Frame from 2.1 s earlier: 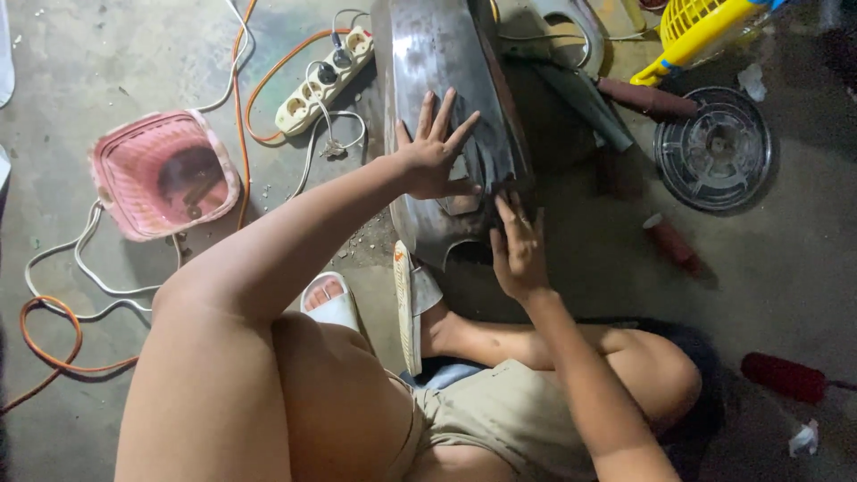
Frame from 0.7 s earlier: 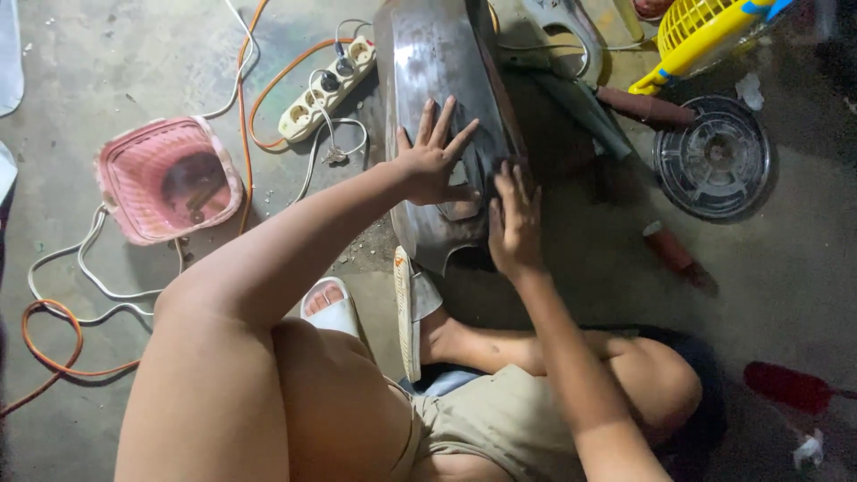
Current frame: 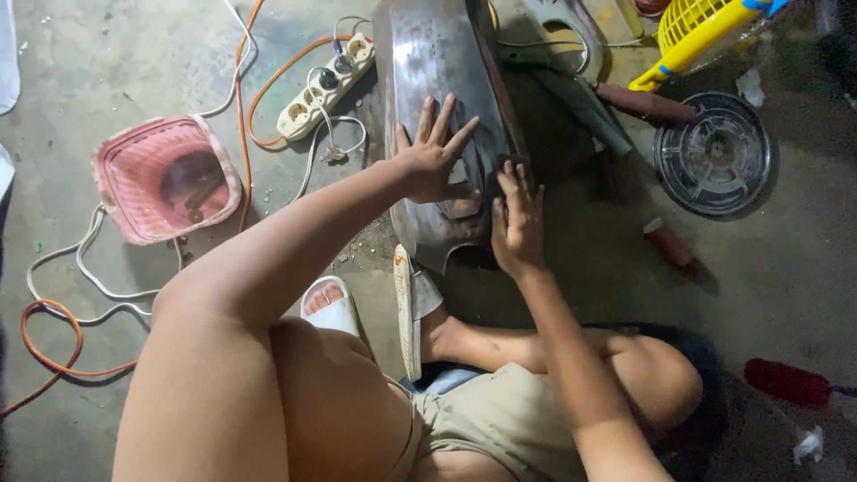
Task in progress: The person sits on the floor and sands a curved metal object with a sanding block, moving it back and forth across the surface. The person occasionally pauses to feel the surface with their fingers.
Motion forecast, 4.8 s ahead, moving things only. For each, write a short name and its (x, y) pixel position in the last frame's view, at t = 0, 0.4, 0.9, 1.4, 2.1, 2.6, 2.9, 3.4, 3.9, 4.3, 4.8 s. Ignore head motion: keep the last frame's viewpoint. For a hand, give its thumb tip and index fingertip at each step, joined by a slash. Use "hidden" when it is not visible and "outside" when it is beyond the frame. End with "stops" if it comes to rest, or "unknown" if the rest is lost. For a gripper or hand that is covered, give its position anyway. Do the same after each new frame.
small dark sandpaper pad: (512, 167) (511, 178) (505, 187) (510, 160) (504, 182) (502, 160) (503, 179) (504, 159) (502, 177) (501, 183) (501, 202)
right hand: (495, 201)/(495, 175) (494, 209)/(493, 182) (490, 220)/(489, 194) (494, 193)/(493, 165) (490, 212)/(489, 184) (485, 195)/(487, 167) (486, 213)/(487, 184) (485, 195)/(486, 166) (484, 210)/(483, 182) (483, 218)/(485, 189) (465, 249)/(484, 206)

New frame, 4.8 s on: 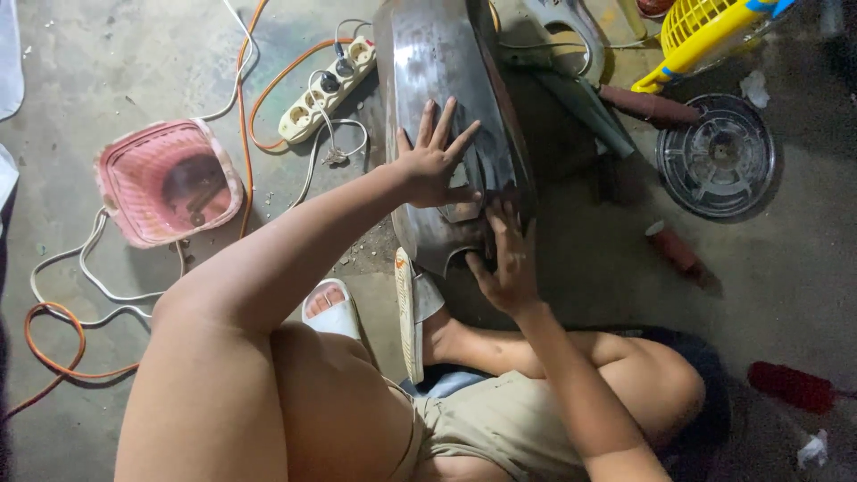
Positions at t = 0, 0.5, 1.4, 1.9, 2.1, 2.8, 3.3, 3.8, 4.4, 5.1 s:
small dark sandpaper pad: (502, 206) (504, 188) (508, 163) (511, 171) (509, 196) (505, 213) (507, 178) (507, 174) (503, 206) (511, 169)
right hand: (466, 253)/(485, 210) (463, 236)/(486, 189) (460, 214)/(492, 166) (464, 224)/(493, 175) (464, 250)/(493, 198) (463, 264)/(490, 215) (459, 229)/(490, 179) (462, 230)/(489, 179) (462, 258)/(488, 210) (465, 222)/(495, 176)

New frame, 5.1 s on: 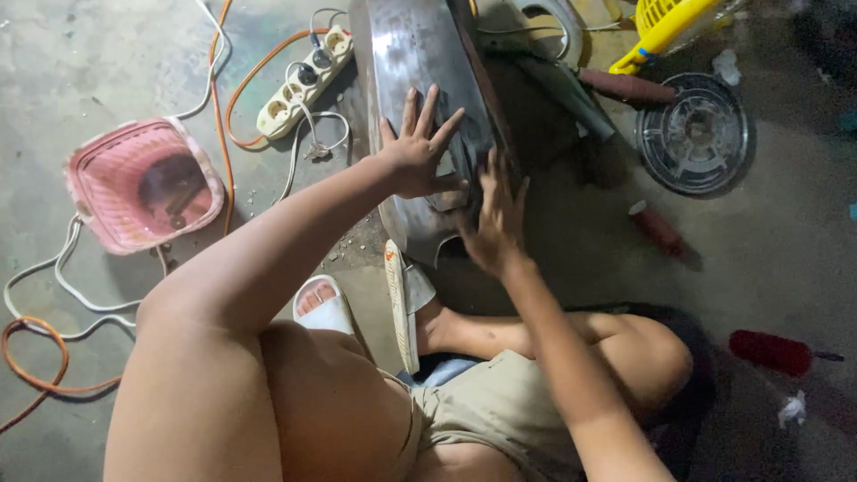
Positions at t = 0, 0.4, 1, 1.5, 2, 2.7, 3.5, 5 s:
small dark sandpaper pad: (494, 159) (493, 137) (506, 197) (499, 198) (502, 194) (491, 134) (492, 169) (492, 184)
right hand: (452, 213)/(479, 167) (450, 188)/(478, 132) (461, 251)/(492, 200) (462, 244)/(484, 198) (491, 226)/(488, 198) (483, 167)/(473, 135) (484, 197)/(477, 167) (485, 215)/(477, 186)

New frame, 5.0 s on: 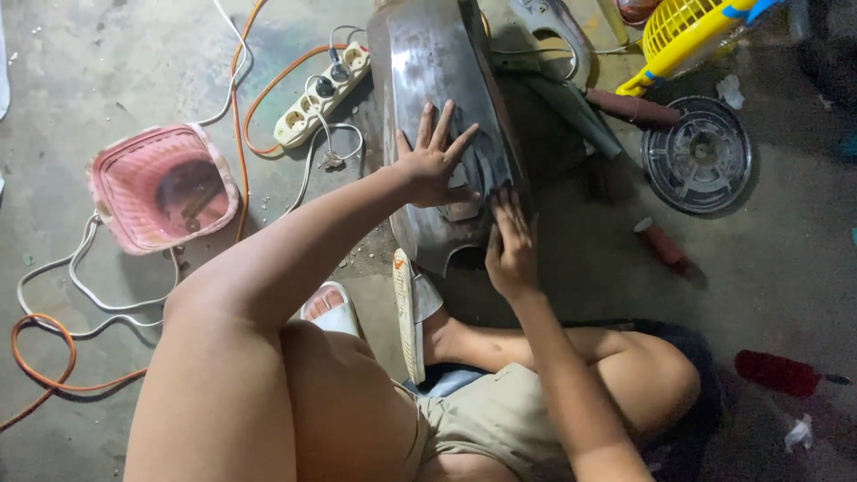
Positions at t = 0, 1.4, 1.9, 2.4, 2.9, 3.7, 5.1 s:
small dark sandpaper pad: (503, 197) (501, 175) (502, 165) (502, 170) (500, 162) (503, 188) (504, 186)
right hand: (496, 226)/(489, 198) (492, 203)/(487, 174) (489, 195)/(485, 168) (491, 200)/(486, 170) (491, 193)/(483, 165) (493, 213)/(487, 190) (469, 225)/(487, 185)

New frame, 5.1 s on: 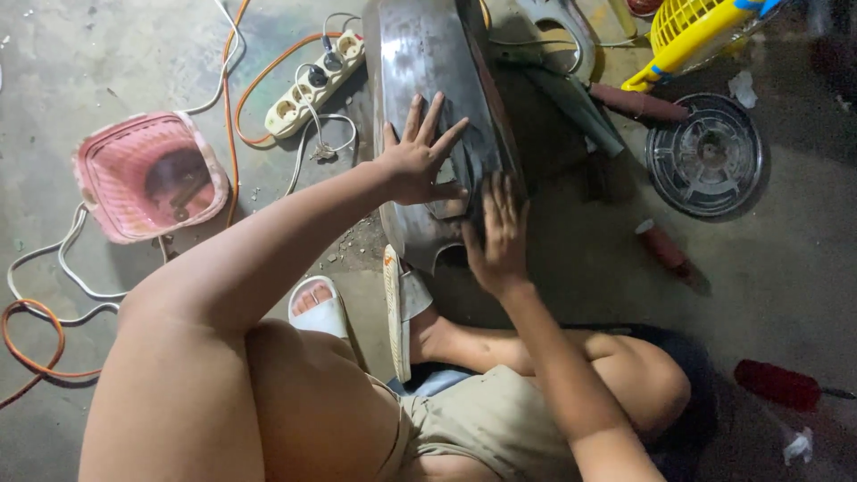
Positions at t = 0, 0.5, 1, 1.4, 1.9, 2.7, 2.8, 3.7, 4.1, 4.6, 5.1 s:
small dark sandpaper pad: (498, 183) (498, 200) (495, 203) (495, 204) (501, 182) (499, 181) (502, 164) (498, 174) (497, 175) (495, 201) (493, 202)
right hand: (461, 223)/(481, 181) (461, 244)/(482, 202) (458, 244)/(480, 201) (457, 244)/(480, 203) (465, 221)/(487, 179) (459, 223)/(482, 176) (463, 207)/(485, 163) (455, 219)/(482, 171) (454, 218)/(481, 173) (454, 245)/(480, 201) (455, 246)/(480, 202)

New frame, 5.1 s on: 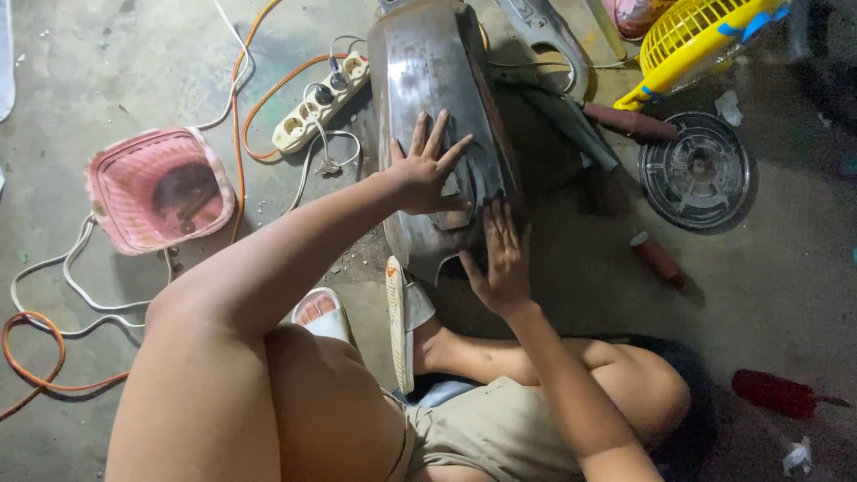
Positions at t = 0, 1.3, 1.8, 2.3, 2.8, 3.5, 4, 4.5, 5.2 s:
small dark sandpaper pad: (497, 209) (498, 211) (497, 207) (498, 206) (500, 194) (497, 204) (499, 208) (496, 215) (504, 188)
right hand: (460, 252)/(484, 208) (461, 256)/(483, 210) (460, 250)/(482, 207) (464, 248)/(483, 205) (458, 234)/(486, 191) (457, 251)/(482, 207) (460, 254)/(484, 209) (458, 263)/(481, 214) (464, 232)/(491, 184)

